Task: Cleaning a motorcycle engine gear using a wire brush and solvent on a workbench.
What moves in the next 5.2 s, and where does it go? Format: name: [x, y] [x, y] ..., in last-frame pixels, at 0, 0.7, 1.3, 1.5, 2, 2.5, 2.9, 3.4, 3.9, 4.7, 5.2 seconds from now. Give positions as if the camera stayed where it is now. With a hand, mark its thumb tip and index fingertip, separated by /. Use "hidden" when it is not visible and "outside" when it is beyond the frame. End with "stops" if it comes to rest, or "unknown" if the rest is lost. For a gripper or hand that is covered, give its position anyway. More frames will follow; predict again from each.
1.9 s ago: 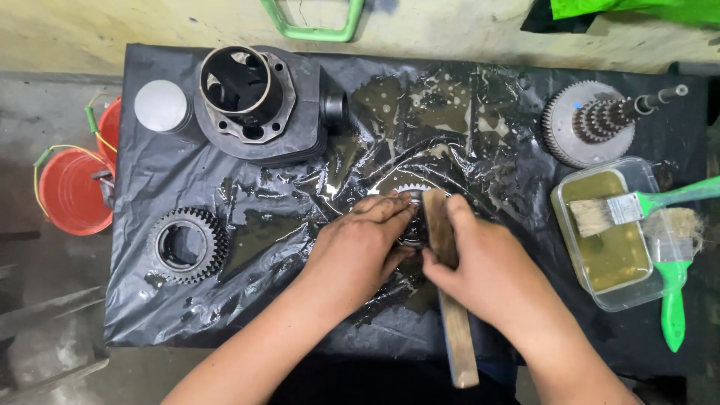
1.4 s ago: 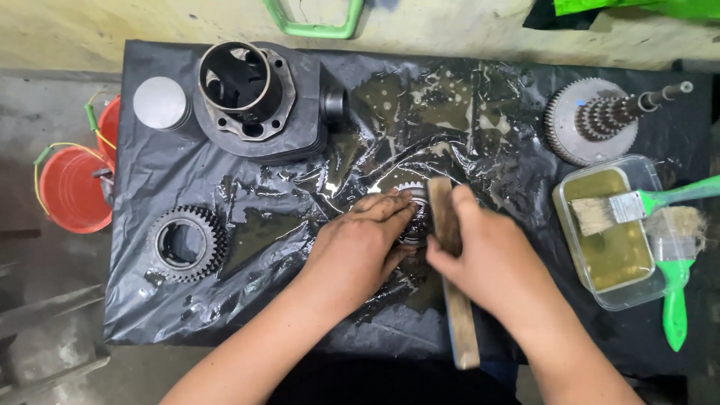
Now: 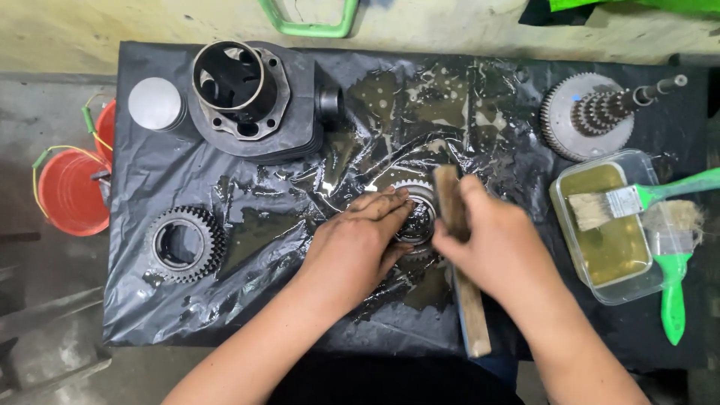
wooden-handled wire brush: [461, 261] [481, 267] [454, 275] [468, 243] [461, 250] [457, 263] [453, 258] [459, 246] [458, 246] [467, 292] [464, 289]
left hand: [407, 250]/[411, 201] [408, 251]/[412, 203] [405, 250]/[411, 203] [407, 251]/[411, 202] [406, 250]/[410, 202] [401, 251]/[411, 200] [406, 252]/[400, 167] [402, 249]/[397, 185] [403, 249]/[403, 198] [396, 245]/[397, 211] [400, 248]/[399, 215]
right hand: [438, 235]/[455, 207] [450, 234]/[464, 207] [429, 245]/[450, 237] [448, 206]/[472, 177] [441, 216]/[465, 201] [436, 227]/[454, 217] [429, 224]/[438, 197] [432, 219]/[445, 200] [431, 216]/[446, 200] [432, 246]/[447, 218] [431, 241]/[446, 209]

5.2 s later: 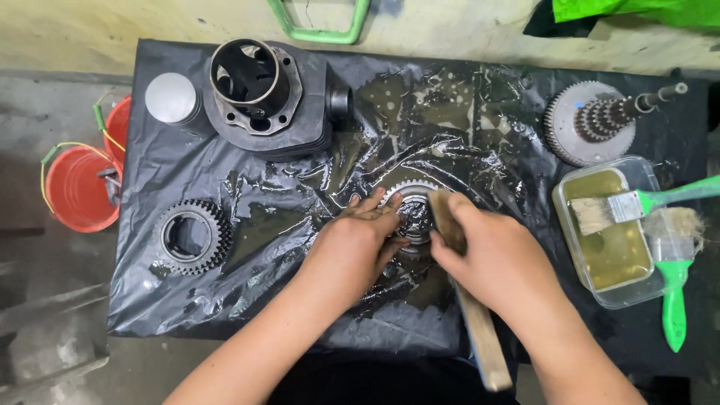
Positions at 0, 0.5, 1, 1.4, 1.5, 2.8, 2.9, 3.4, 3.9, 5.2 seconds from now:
wooden-handled wire brush: [467, 289] [466, 265] [466, 259] [465, 268] [472, 287] [454, 236] [456, 234] [497, 236] [543, 281] [463, 242]
left hand: [404, 246]/[404, 214] [404, 247]/[401, 225] [405, 248]/[404, 217] [405, 247]/[407, 211] [406, 246]/[406, 207] [401, 247]/[405, 199] [403, 248]/[405, 205] [370, 224]/[382, 201] [382, 226]/[398, 198] [446, 175]/[482, 161]
right hand: [435, 240]/[450, 210] [436, 224]/[453, 201] [434, 218]/[452, 204] [452, 288]/[451, 208] [457, 309]/[459, 222] [438, 248]/[434, 176] [442, 244]/[437, 177] [498, 260]/[496, 214] [524, 300]/[525, 250] [453, 228]/[464, 226]

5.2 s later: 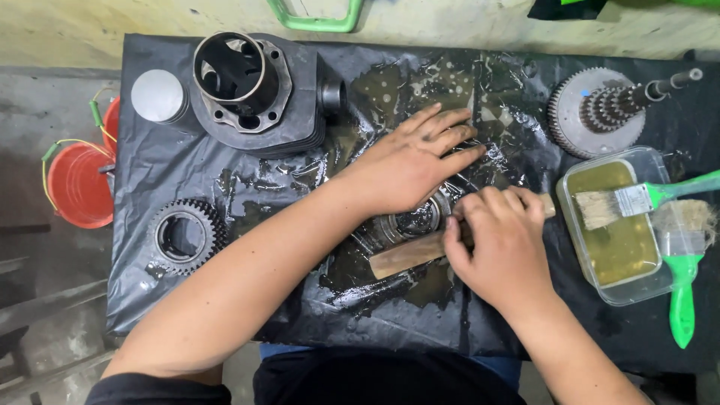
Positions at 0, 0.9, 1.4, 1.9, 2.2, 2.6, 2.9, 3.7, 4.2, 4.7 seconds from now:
wooden-handled wire brush: [462, 236] [478, 216] [460, 232] [472, 219] [467, 226] [472, 224] [477, 225] [478, 224] [481, 232] [484, 242]
left hand: [444, 167]/[481, 152] [438, 168]/[480, 150] [436, 163]/[479, 145] [430, 159]/[478, 139] [429, 157]/[477, 138] [425, 160]/[476, 138] [428, 160]/[476, 141] [426, 159]/[476, 138] [424, 160]/[476, 143] [429, 161]/[475, 139]
right hand: [451, 222]/[463, 220] [475, 202]/[485, 203] [449, 220]/[462, 219] [465, 205]/[476, 206] [457, 214]/[469, 216] [466, 207]/[478, 216] [467, 209]/[477, 217] [473, 205]/[487, 216] [468, 214]/[478, 227] [470, 219]/[487, 237]

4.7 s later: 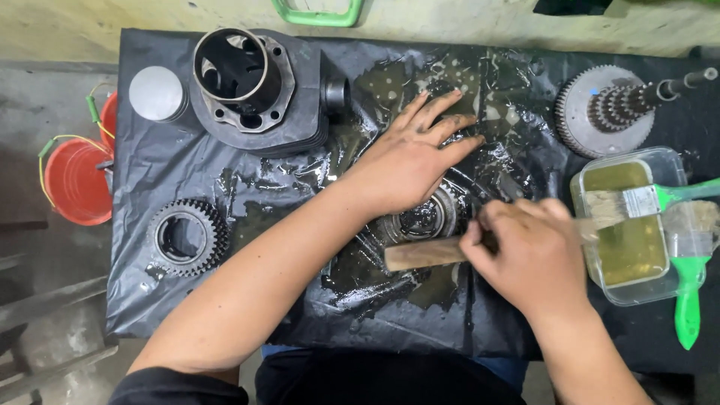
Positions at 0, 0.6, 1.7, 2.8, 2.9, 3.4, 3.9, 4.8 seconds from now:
wooden-handled wire brush: [489, 244] [537, 303] [463, 255] [497, 263] [469, 255] [463, 256] [471, 257] [471, 260]
right hand: [476, 220]/[493, 239] [516, 289]/[516, 270] [450, 272]/[429, 234] [480, 286]/[459, 243] [451, 277]/[434, 233] [443, 276]/[432, 232] [451, 279]/[436, 235] [452, 281]/[441, 236]

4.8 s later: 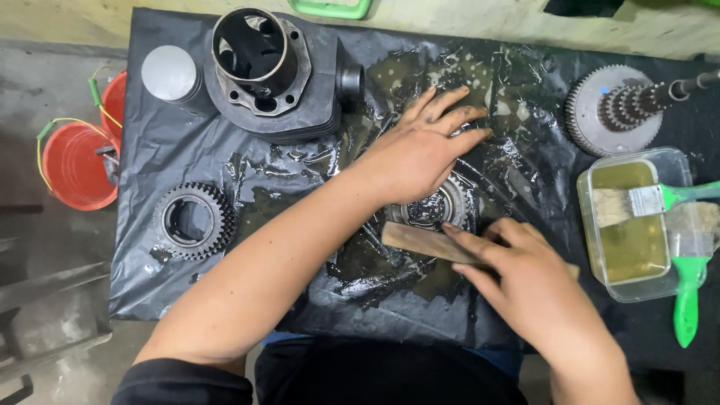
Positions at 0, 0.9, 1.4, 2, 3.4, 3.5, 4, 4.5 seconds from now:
wooden-handled wire brush: [479, 252] [483, 245] [479, 248] [509, 256] [524, 257] [521, 253] [503, 254] [491, 254]
right hand: [459, 272]/[449, 228] [462, 264]/[449, 222] [458, 265]/[447, 224] [487, 274]/[472, 235] [503, 275]/[490, 232] [498, 270]/[486, 225] [483, 272]/[474, 228] [469, 273]/[463, 229]

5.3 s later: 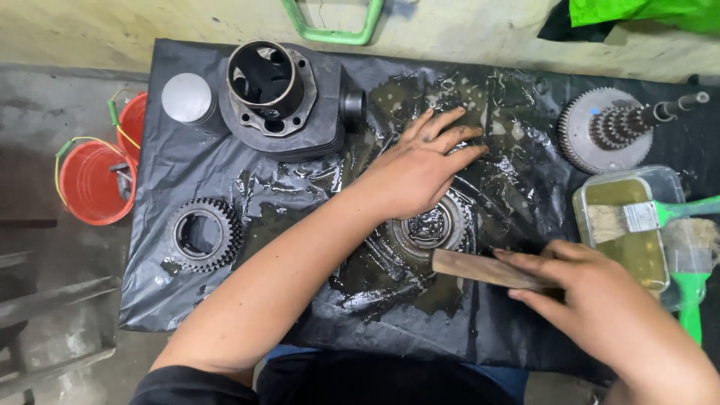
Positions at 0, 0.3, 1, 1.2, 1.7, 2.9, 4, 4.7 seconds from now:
wooden-handled wire brush: [533, 278] [487, 266] [515, 266] [479, 261] [562, 277] [490, 244] [502, 264] [502, 283]
left hand: [448, 176]/[484, 151] [449, 172]/[484, 149] [449, 173]/[484, 149] [450, 172]/[484, 149] [430, 172]/[486, 144] [387, 279]/[431, 253] [393, 276]/[435, 243] [388, 275]/[434, 246]
right hand: [516, 294]/[500, 254] [467, 284]/[453, 242] [498, 283]/[481, 243] [457, 280]/[444, 238] [555, 300]/[553, 246] [487, 263]/[485, 228] [495, 288]/[495, 251] [492, 299]/[496, 267]

